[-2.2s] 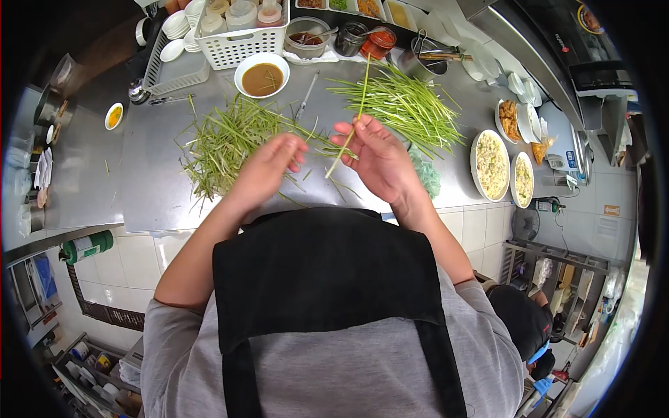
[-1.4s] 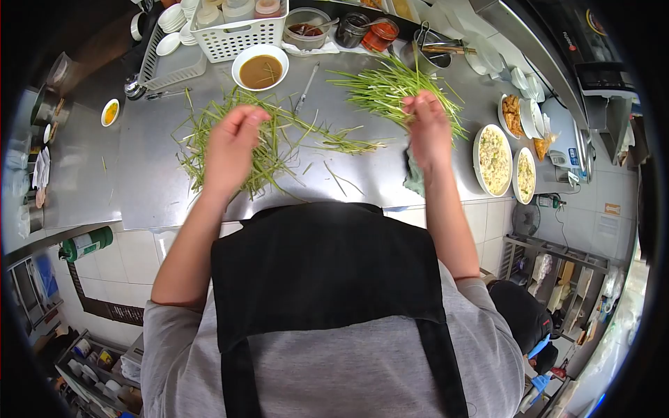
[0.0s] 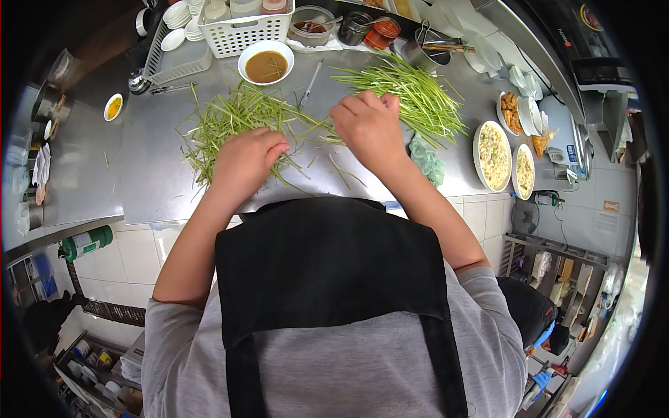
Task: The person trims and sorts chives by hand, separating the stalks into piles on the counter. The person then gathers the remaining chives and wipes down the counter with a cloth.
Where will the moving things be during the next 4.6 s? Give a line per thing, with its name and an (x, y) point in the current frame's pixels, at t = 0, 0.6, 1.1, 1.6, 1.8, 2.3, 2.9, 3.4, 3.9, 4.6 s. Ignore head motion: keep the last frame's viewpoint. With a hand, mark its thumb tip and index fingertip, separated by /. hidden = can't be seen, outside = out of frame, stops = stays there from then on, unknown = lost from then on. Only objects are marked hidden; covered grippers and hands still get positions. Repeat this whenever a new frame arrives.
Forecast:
chive stalk: (311, 130) (312, 97) hidden hidden hidden hidden hidden hidden hidden hidden
left hand: (286, 150)/(280, 147) (243, 142)/(248, 133) (223, 132)/(230, 131) (215, 127)/(223, 111) (223, 119)/(232, 104) (245, 140)/(248, 130) (233, 129)/(233, 123) (240, 126)/(254, 117) (199, 122)/(202, 103) (189, 129)/(191, 115)
right hand: (343, 123)/(341, 119) (296, 125)/(295, 125) (350, 110)/(348, 109) (284, 139)/(285, 135) (269, 160)/(273, 153) (295, 139)/(297, 135) (330, 119)/(331, 120) (312, 136)/(306, 134) (449, 103)/(451, 89) (311, 128)/(313, 127)

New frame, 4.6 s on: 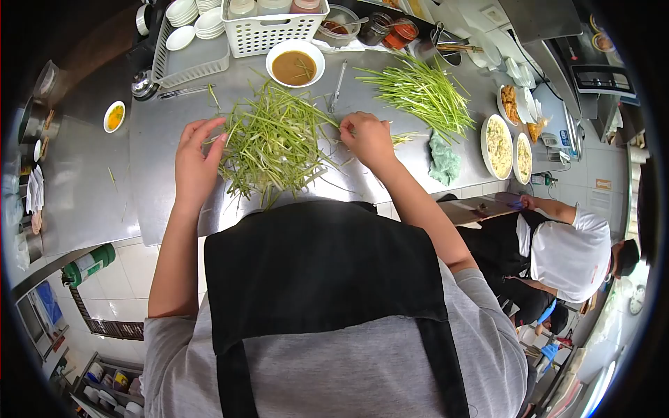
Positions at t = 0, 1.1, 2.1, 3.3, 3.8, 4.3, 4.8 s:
chive stalk: hidden hidden (316, 131) (321, 170) (442, 109) hidden hidden
left hand: (224, 137)/(224, 121) (236, 138)/(237, 120) (289, 149)/(293, 128) (300, 176)/(301, 180) (285, 158)/(279, 117) (270, 142)/(267, 113) (303, 155)/(307, 143)
right hand: (345, 131)/(347, 130) (354, 120)/(353, 119) (334, 151)/(334, 147) (345, 163)/(343, 153) (454, 112)/(451, 108) (318, 167)/(324, 162) (329, 170)/(331, 166)

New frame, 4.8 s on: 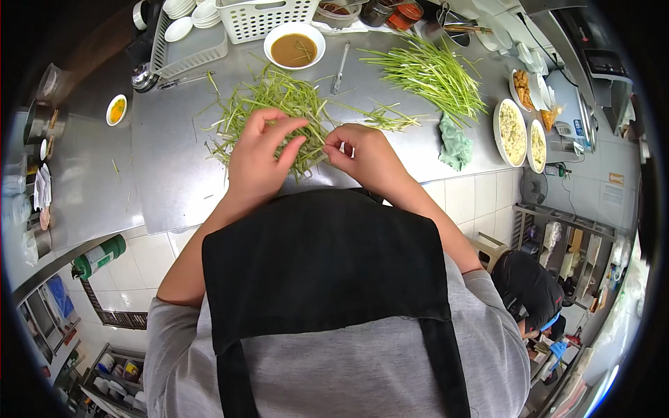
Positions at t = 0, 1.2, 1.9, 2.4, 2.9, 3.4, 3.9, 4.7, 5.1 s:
chive stalk: (317, 136) (306, 119) hidden hidden hidden hidden hidden hidden hidden
chive stalk: hidden hidden hidden hidden hidden hidden hidden (387, 111) (341, 124)
left hand: (300, 136)/(303, 123) (250, 121)/(249, 113) (263, 135)/(260, 131) (272, 144)/(269, 140) (232, 123)/(241, 111) (243, 124)/(240, 93) (199, 130)/(193, 105) (222, 122)/(218, 95) (324, 139)/(334, 134)
right hand: (329, 151)/(331, 147) (352, 115)/(346, 117) (316, 126)/(311, 123) (312, 143)/(317, 141) (430, 85)/(424, 78) (202, 341)/(223, 311) (311, 409)/(334, 388) (413, 118)/(412, 114) (355, 131)/(349, 129)

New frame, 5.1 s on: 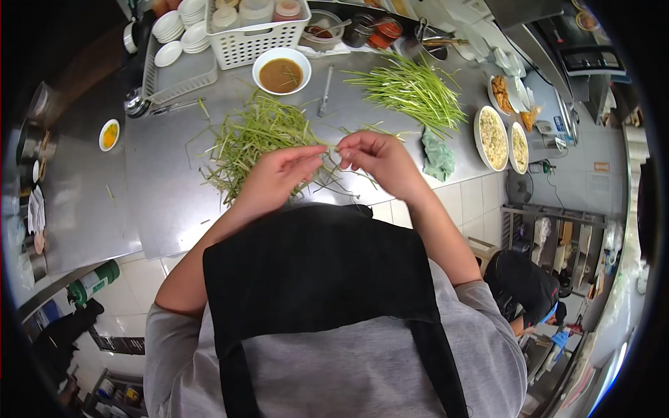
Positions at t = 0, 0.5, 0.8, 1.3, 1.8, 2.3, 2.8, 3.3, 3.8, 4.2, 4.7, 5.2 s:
chive stalk: (330, 148) (309, 154) (326, 151) hidden hidden hidden hidden hidden hidden hidden hidden hidden
chive stalk: hidden hidden hidden hidden (371, 136) (331, 148) (342, 129) (382, 111) (409, 94) hidden hidden hidden
left hand: (316, 163)/(325, 157) (258, 156)/(263, 155) (257, 148)/(262, 146) (231, 160)/(232, 145) (243, 150)/(240, 128) (313, 162)/(314, 147) (294, 151)/(303, 158) (289, 143)/(295, 149) (249, 138)/(258, 139) (231, 135)/(240, 125) (239, 140)/(244, 121) (247, 148)/(250, 127)
right hand: (345, 154)/(338, 153) (357, 161)/(357, 158) (361, 157)/(360, 154) (413, 125)/(414, 118) (391, 138)/(392, 135) (355, 151)/(354, 149) (342, 133)/(338, 137) (380, 118)/(373, 118) (409, 101)/(409, 105) (436, 91)/(436, 86) (400, 138)/(398, 135) (404, 147)/(403, 143)

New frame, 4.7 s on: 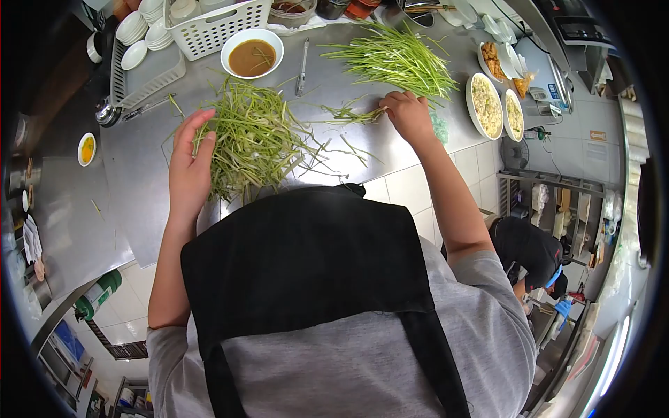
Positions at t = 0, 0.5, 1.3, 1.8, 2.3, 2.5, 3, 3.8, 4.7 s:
chive stalk: hidden hidden (344, 122) (318, 125) (294, 135) (298, 132) hidden hidden hidden
right hand: (387, 110)/(385, 107) (392, 120)/(390, 116) (370, 129)/(372, 125) (359, 131)/(361, 132) (307, 147)/(306, 148) (311, 136)/(309, 135) (374, 74)/(371, 70) (352, 120)/(349, 116) (297, 133)/(296, 134)

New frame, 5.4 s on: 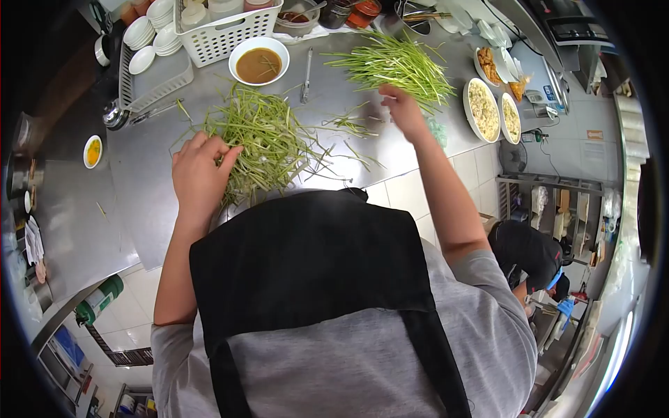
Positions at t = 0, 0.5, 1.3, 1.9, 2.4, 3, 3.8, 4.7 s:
small metal knife: (306, 75) (306, 75) (306, 75) (312, 64) (338, 48) stops
small bunch of loose chives: (349, 125) (353, 124) (309, 159) hidden hidden hidden hidden hidden
left hand: (237, 152)/(223, 152) (227, 148)/(224, 122) (213, 150)/(197, 121) (198, 128)/(190, 110) (238, 105)/(235, 91) (128, 161)/(113, 144) (101, 225)/(95, 224) (100, 224)/(94, 222)
right hand: (385, 98)/(380, 89) (346, 135)/(346, 130) (312, 131)/(306, 112) (320, 71)/(311, 64) (309, 88)/(296, 79) (274, 74)/(280, 65) (275, 70)/(280, 62) (281, 133)/(277, 126)

